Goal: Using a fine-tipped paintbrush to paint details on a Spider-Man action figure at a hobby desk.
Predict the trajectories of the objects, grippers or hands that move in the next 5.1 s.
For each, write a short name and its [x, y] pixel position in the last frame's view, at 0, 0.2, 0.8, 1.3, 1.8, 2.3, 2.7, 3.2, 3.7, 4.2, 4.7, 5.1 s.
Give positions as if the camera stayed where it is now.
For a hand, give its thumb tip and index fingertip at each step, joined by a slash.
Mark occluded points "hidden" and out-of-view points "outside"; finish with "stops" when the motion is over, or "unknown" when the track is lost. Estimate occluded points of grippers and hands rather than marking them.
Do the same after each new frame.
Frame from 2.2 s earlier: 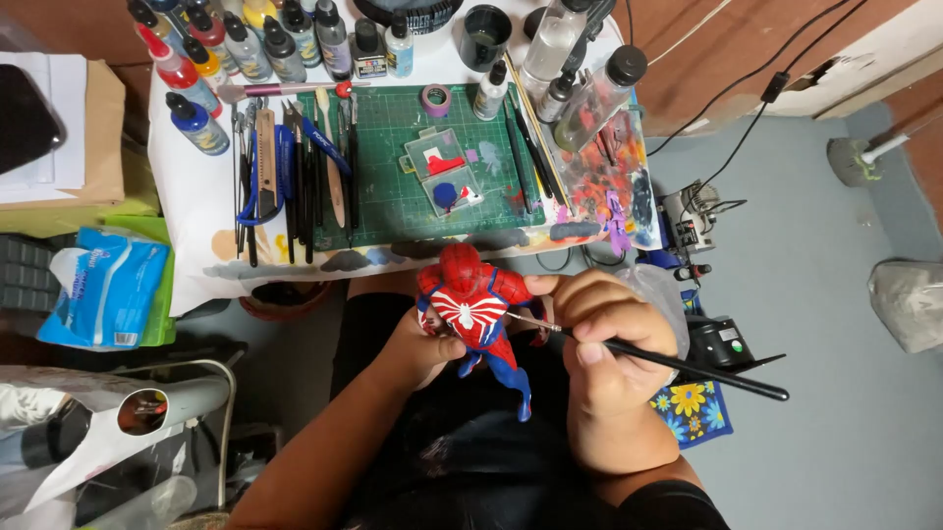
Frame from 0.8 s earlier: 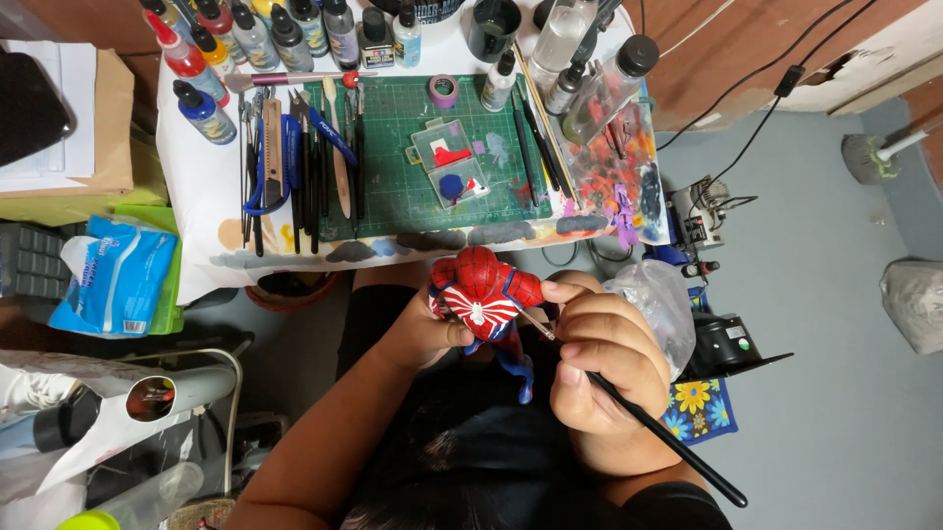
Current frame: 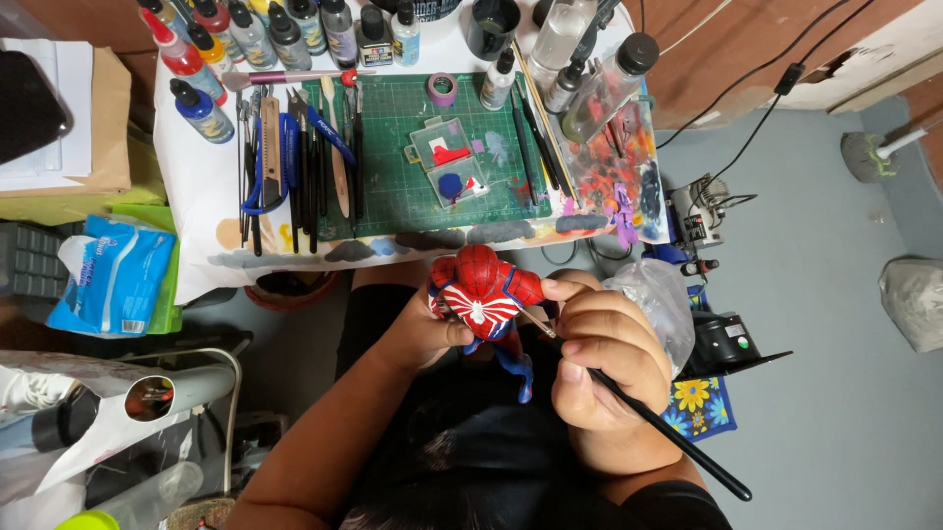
Spider-Man action figure: [477, 314] [477, 313] [478, 313] [479, 311] [479, 311] [478, 311] [480, 313] [480, 311] [481, 309] [474, 276] [444, 282] [413, 292]
black fine-tipped paintbrush: [631, 400] [634, 400] [642, 397] [639, 395] [638, 395] [638, 393] [641, 393] [645, 389] [645, 385] [692, 312] [646, 217] [554, 164]
left hand: [486, 332]/[474, 274] [485, 335]/[474, 272] [485, 332]/[475, 273] [485, 331]/[474, 268] [484, 332]/[476, 272] [485, 331]/[476, 275] [486, 332]/[474, 275] [484, 331]/[478, 281] [480, 330]/[478, 287] [476, 309]/[483, 258] [452, 311]/[436, 281] [426, 318]/[397, 296]
right hand: [564, 362]/[563, 354] [567, 362]/[566, 354] [576, 363]/[576, 355] [572, 357]/[570, 350] [573, 354]/[572, 350] [571, 355]/[571, 348] [579, 356]/[575, 349] [581, 353]/[580, 349] [579, 347]/[578, 343] [650, 309]/[654, 300] [610, 205]/[609, 199] [521, 169]/[518, 164]

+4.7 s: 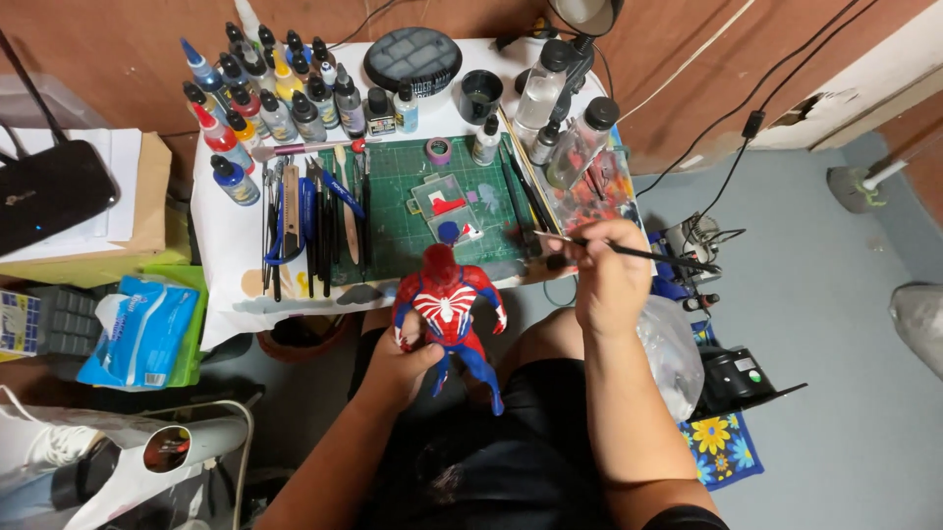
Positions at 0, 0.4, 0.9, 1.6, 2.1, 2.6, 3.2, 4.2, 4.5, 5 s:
Spider-Man action figure: [446, 318] [418, 327] [423, 322] [476, 311] [477, 310] [481, 312] [494, 317] stops
black fine-tipped paintbrush: [625, 250] [541, 208] [528, 206] [608, 318] [623, 333] [615, 342] [626, 360] [621, 368] stops
left hand: [455, 345]/[439, 318] [429, 351]/[403, 331] [427, 348]/[414, 319] [483, 333]/[469, 315] [504, 344]/[490, 306] [517, 354]/[509, 320] [509, 352]/[494, 316] stops
right hand: [592, 241]/[591, 236] [512, 214]/[509, 211] [503, 218]/[498, 216] [573, 318]/[585, 299] [585, 326]/[596, 310] [573, 334]/[582, 324] [558, 339]/[568, 333] [548, 338]/[558, 335] stops

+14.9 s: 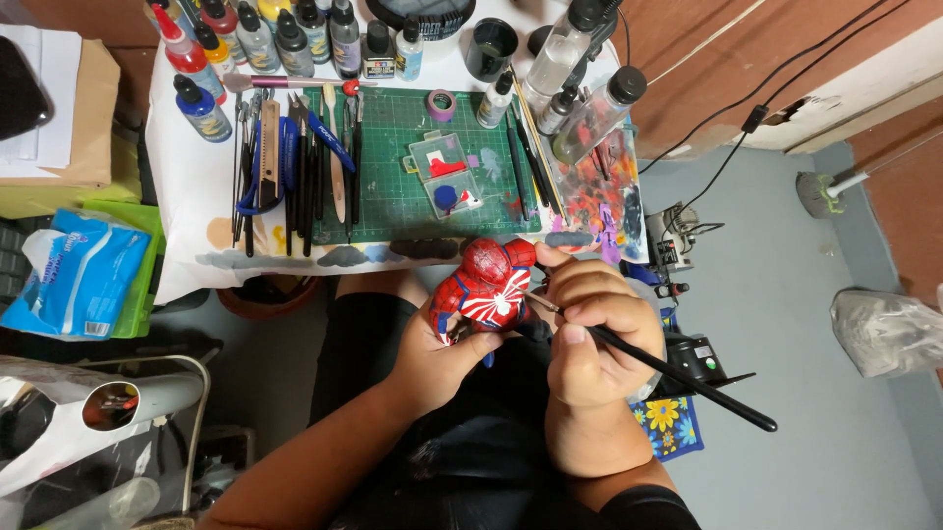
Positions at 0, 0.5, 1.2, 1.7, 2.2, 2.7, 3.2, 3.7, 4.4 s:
Spider-Man action figure: [491, 294] [475, 282] [474, 299] [474, 303] [477, 317] stops
black fine-tipped paintbrush: [648, 359] [640, 276] [653, 313] [669, 324] [667, 336] [668, 346] stops
left hand: [505, 332]/[493, 305] [481, 324]/[472, 296] [482, 334]/[477, 313] [470, 338]/[458, 311] [459, 357]/[463, 327] stops
right hand: [569, 321]/[572, 321] [581, 272]/[589, 268] [585, 304]/[593, 297] [603, 309]/[612, 302] [595, 320]/[604, 313] [589, 322]/[595, 319] [582, 322]/[587, 319] stops

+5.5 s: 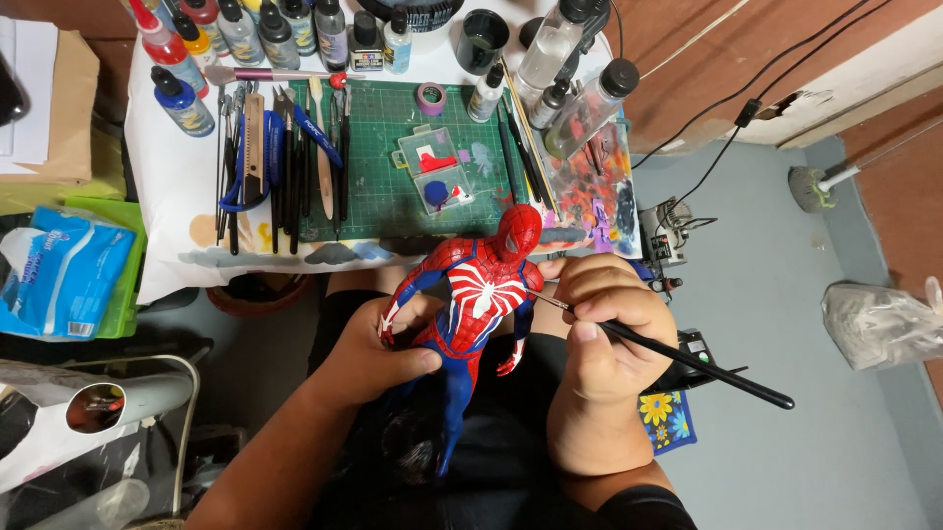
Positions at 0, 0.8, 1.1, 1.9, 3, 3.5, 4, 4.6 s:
Spider-Man action figure: [471, 321] [472, 320] [473, 320] [472, 320] [358, 277] [368, 271] [380, 276] [438, 296]
black fine-tipped paintbrush: [660, 347] [662, 346] [660, 345] [661, 346] [547, 198] [520, 178] [557, 183] [645, 306]
left hand: [452, 360]/[464, 323] [454, 359]/[465, 320] [455, 359]/[465, 320] [454, 358]/[465, 321] [364, 315]/[330, 293] [372, 314]/[350, 281] [381, 317]/[366, 274] [428, 333]/[442, 288]
right hand: [575, 318]/[581, 318] [580, 320]/[584, 317] [575, 318]/[583, 318] [577, 320]/[584, 319] [514, 203]/[510, 195] [489, 188]/[488, 183] [521, 185]/[515, 180] [584, 303]/[586, 292]

